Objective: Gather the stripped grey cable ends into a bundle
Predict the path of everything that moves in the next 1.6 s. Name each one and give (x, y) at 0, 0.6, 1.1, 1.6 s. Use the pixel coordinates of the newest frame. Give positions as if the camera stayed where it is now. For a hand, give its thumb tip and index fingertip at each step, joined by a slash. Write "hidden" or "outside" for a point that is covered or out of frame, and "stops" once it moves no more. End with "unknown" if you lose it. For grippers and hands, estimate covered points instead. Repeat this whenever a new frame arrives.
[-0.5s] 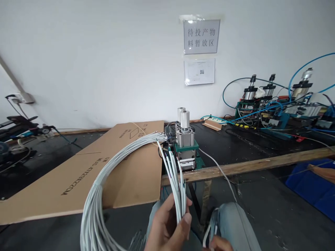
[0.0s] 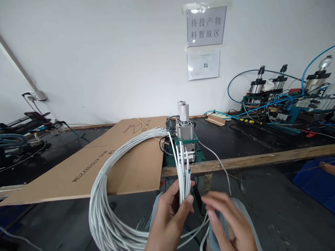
bundle of grey cables: (184, 183) (184, 184) (179, 198) (187, 193)
single grey cable with stripped end: hidden (200, 201) (198, 212) (206, 225)
left hand: (193, 193)/(194, 184) (193, 196)/(196, 199) (196, 203)/(196, 212) (201, 217)/(202, 218)

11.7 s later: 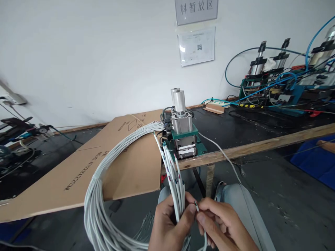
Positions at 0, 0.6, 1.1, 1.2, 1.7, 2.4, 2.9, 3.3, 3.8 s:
bundle of grey cables: (177, 192) (180, 200) (184, 206) (186, 206) (181, 207) (176, 211) (179, 214) (184, 212) (184, 208)
single grey cable with stripped end: (200, 216) (206, 240) outside outside outside outside outside outside outside
left hand: (199, 202)/(196, 207) (198, 219)/(197, 222) (197, 238)/(197, 238) (197, 240)/(196, 238) (200, 220)/(195, 235) (196, 223)/(190, 235) (198, 225)/(194, 237) (199, 235)/(197, 240) (202, 218)/(197, 237)
right hand: (202, 210)/(196, 234) (199, 224)/outside (200, 237)/outside (202, 240)/outside (200, 232)/outside (198, 233)/outside (198, 232)/outside (206, 246)/outside (201, 232)/outside

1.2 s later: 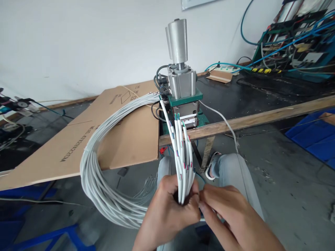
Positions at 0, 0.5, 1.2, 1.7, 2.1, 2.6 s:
bundle of grey cables: (184, 174) (178, 176) (173, 179) (177, 181) (182, 179) (182, 176)
single grey cable with stripped end: (202, 215) (204, 218) (201, 217) (203, 222) (200, 223) (206, 218)
left hand: (195, 202)/(194, 201) (198, 187)/(192, 198) (194, 190)/(187, 198) (196, 191)/(192, 200) (196, 198)/(194, 201) (200, 185)/(194, 199)

